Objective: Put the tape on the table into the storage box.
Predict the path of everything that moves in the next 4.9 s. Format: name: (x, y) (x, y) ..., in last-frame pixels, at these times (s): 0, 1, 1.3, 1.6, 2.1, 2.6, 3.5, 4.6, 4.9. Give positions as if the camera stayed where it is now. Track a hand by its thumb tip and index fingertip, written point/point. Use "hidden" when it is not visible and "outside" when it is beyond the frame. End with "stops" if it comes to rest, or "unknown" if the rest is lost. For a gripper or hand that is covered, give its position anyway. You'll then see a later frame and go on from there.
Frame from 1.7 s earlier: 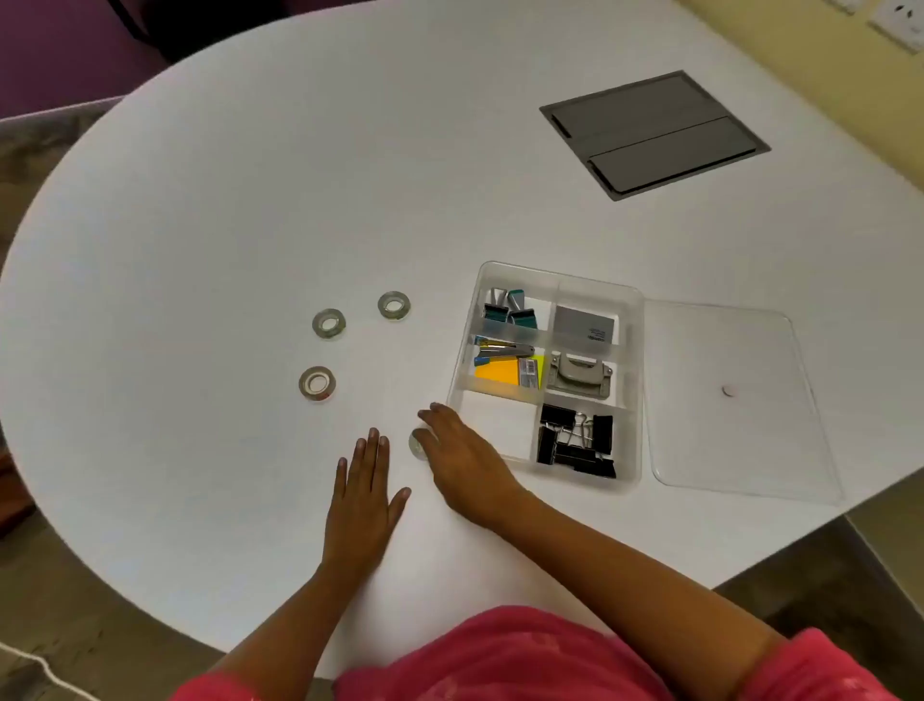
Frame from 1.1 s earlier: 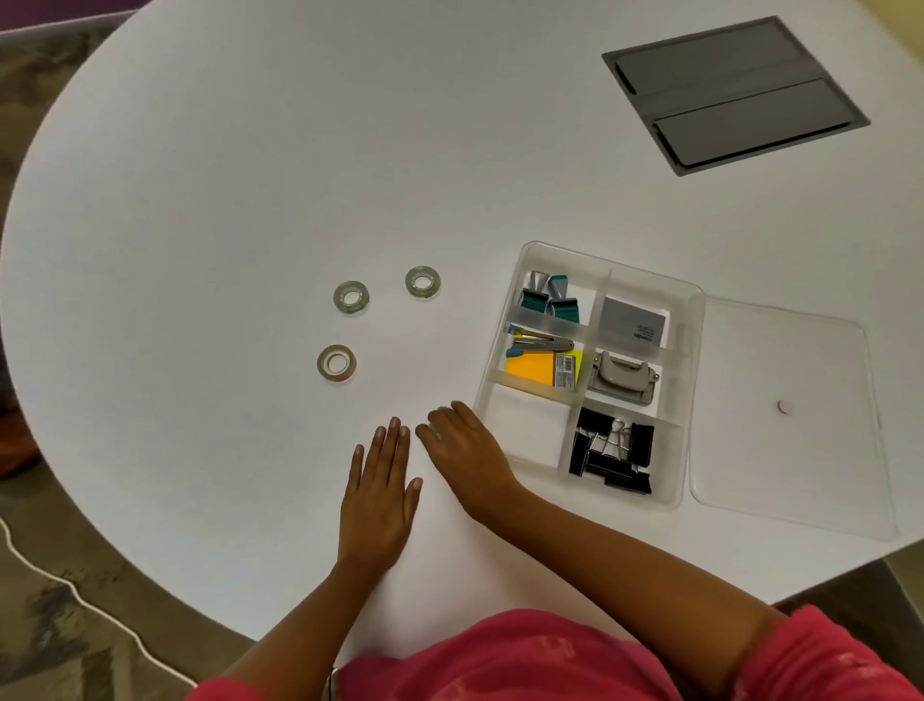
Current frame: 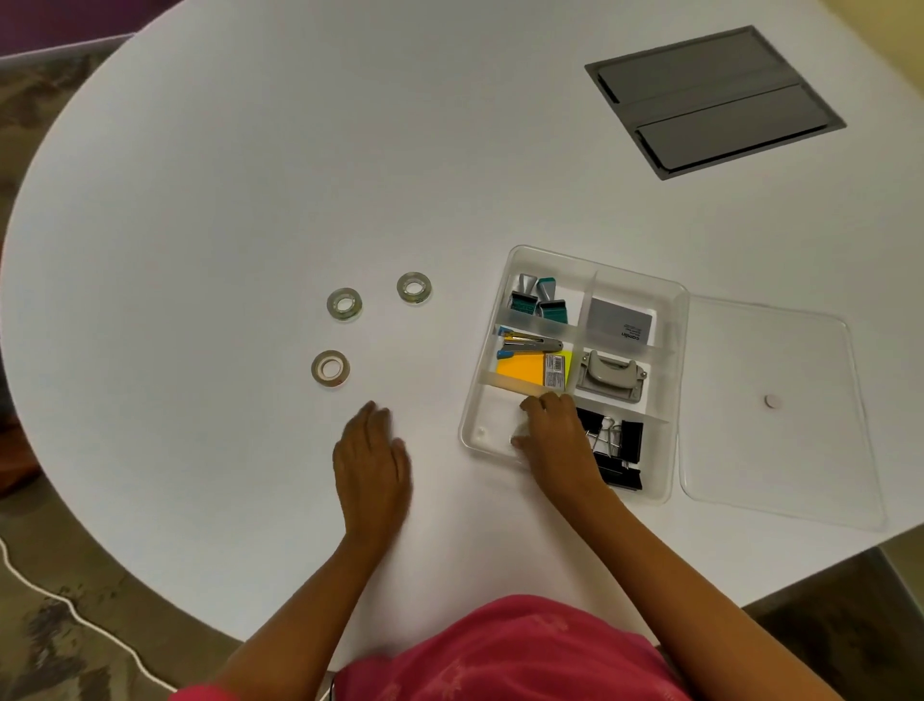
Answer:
brownish tape roll: (329, 369) (425, 366) (509, 409) (503, 416) (494, 427) stops
greenish clear tape roll: (344, 304) (344, 304) (344, 304) (344, 304) (344, 304) (408, 343) (538, 422) stops
left hand: (394, 445)/(382, 416) (434, 380)/(431, 344) (516, 426)/(517, 386) (501, 426)/(499, 398) (493, 370)/(483, 353) (356, 319)/(350, 288) (547, 442)/(550, 404) (452, 296)/(450, 269) (407, 293)/(414, 276)
right hand: (517, 430)/(525, 399) (679, 462)/(684, 438) (673, 477)/(681, 435) (668, 483)/(680, 433) (668, 482)/(679, 429) (675, 480)/(681, 431) (673, 484)/(679, 432) stops

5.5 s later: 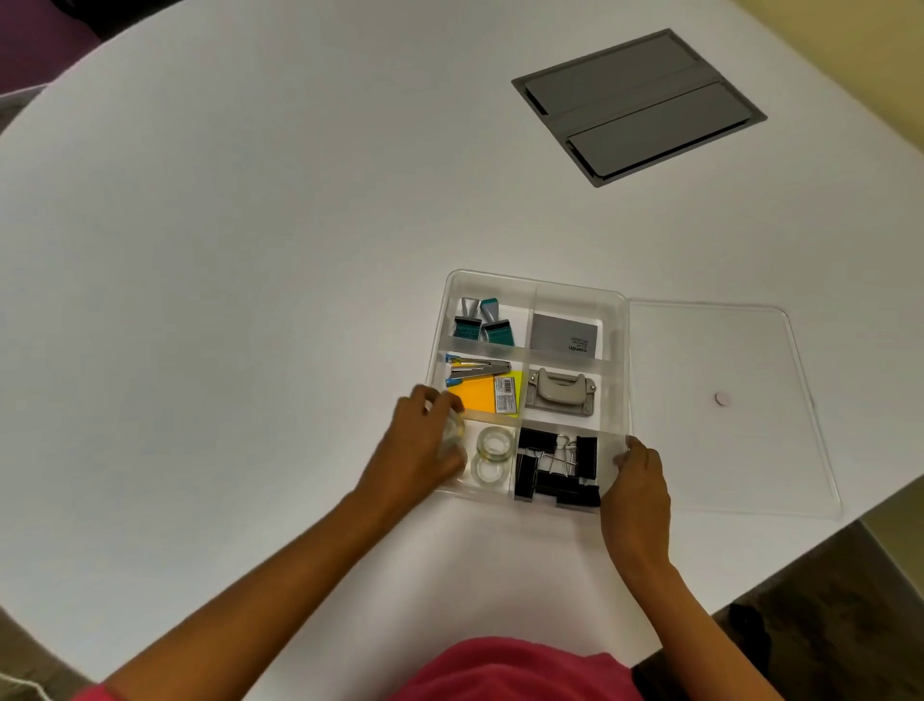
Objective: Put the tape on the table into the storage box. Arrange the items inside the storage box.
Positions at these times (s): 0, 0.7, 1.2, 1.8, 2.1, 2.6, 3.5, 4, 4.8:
greenish clear tape roll: (495, 444) (495, 444) (495, 444) (487, 465) (488, 467) (490, 469) (488, 470) hidden hidden
greenish clear tape roll: (449, 429) (458, 441) (454, 442) (454, 442) (454, 442) (454, 442) (454, 442) (453, 443) (453, 461)
left hand: (461, 452)/(462, 407) (456, 448)/(462, 412) (416, 464)/(412, 459) stops
right hand: (625, 504)/(627, 448) (618, 500)/(637, 445) (522, 490)/(514, 449) (517, 499)/(508, 485) (505, 502)/(504, 484) (504, 505)/(504, 489) (500, 486)/(502, 470) (486, 476)/(476, 456) (476, 484)/(474, 474)

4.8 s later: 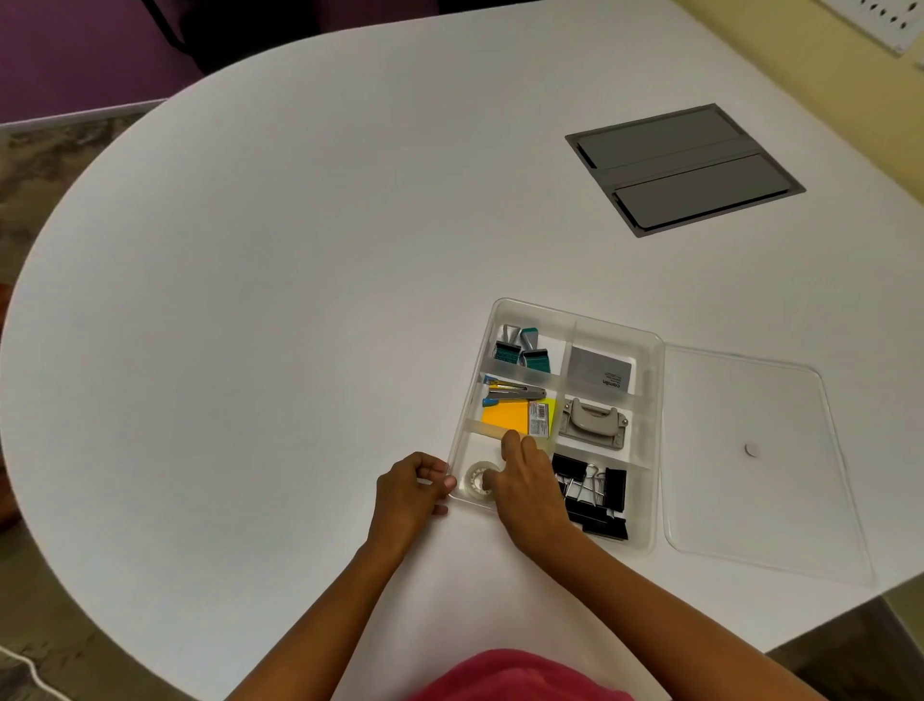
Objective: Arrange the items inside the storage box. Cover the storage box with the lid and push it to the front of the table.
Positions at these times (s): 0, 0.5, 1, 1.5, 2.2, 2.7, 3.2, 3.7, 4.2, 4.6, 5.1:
clear plastic lid: (755, 454) (755, 454) (755, 454) (755, 454) (755, 454) (755, 454) (755, 454) (760, 457) (790, 453) (690, 333) (594, 381)
left hand: (452, 478)/(449, 469) (451, 478)/(446, 471) (451, 478)/(445, 469) (452, 478)/(446, 470) (452, 480)/(445, 470) (450, 479)/(446, 480) (452, 480)/(442, 485) (452, 481)/(443, 492) stops
right hand: (504, 501)/(502, 491) (492, 480)/(476, 454) (489, 478)/(478, 462) (497, 467)/(478, 435) (532, 489)/(516, 460) (597, 512)/(575, 481) (693, 572)/(692, 545) (698, 570)/(686, 561) (783, 544)/(773, 544) (872, 553)/(891, 564) (692, 553)/(698, 548)

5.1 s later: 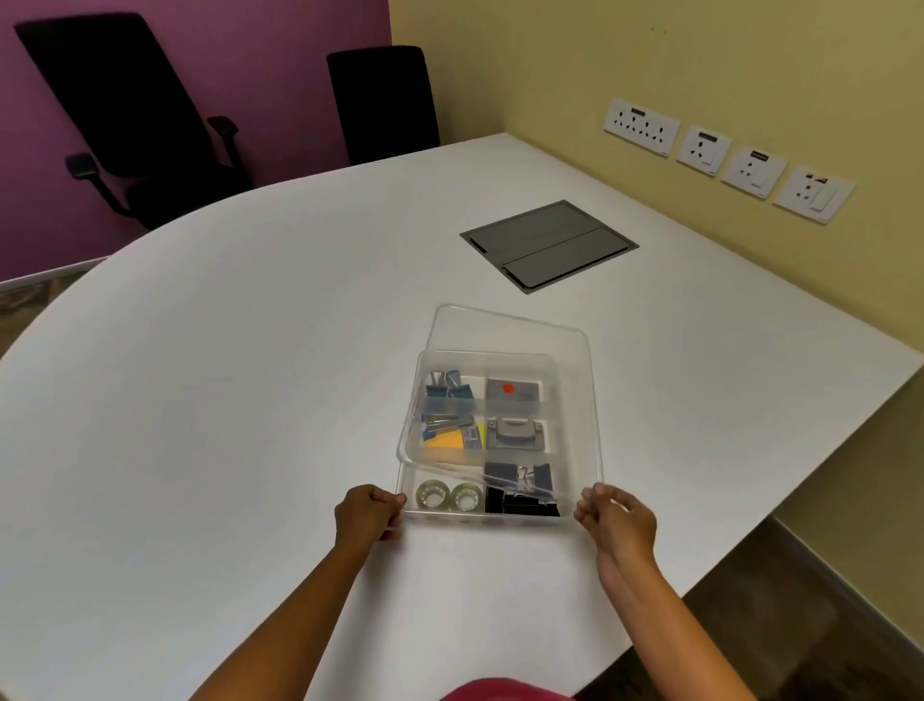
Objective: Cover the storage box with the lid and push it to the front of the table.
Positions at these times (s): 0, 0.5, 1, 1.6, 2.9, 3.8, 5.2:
clear plastic lid: (504, 395) (497, 434) (492, 431) (486, 425) (485, 427) (486, 452) (483, 432)
left hand: (403, 498)/(396, 506) (388, 510)/(396, 510) (415, 507)/(401, 504) (408, 497)/(400, 502) (405, 476)/(405, 481) (426, 347)/(413, 356) (441, 403)/(416, 381)
right hand: (592, 494)/(594, 488) (587, 517)/(588, 513) (587, 508)/(586, 504) (569, 497)/(573, 499) (560, 464)/(561, 464) (540, 360)/(547, 363) (527, 404)/(552, 378)

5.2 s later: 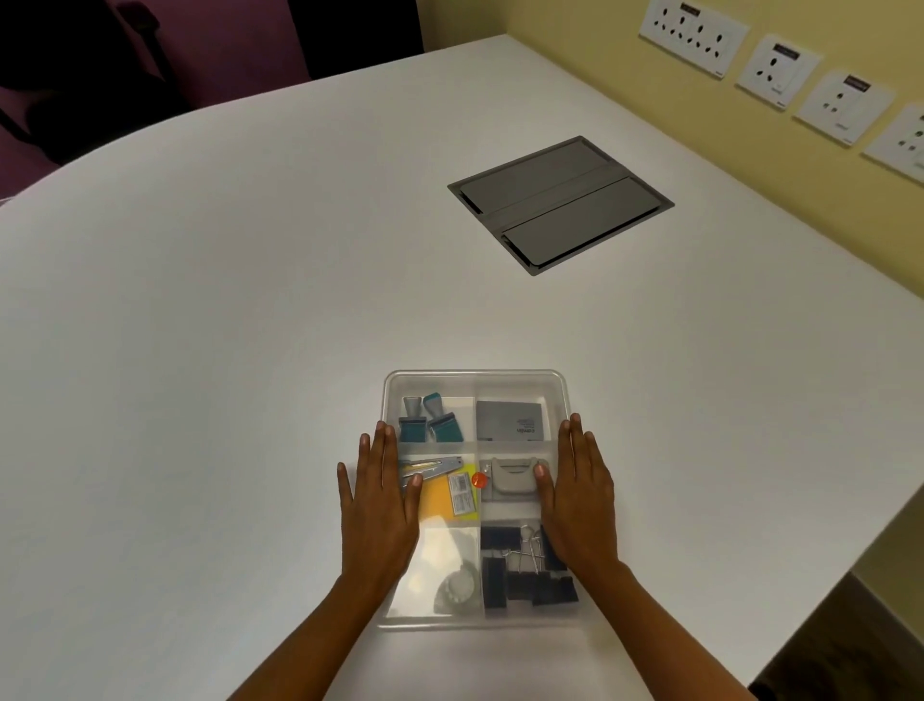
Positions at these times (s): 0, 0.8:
left hand: (422, 478)/(388, 430) (419, 534)/(384, 481)
right hand: (538, 464)/(571, 423) (548, 529)/(585, 482)

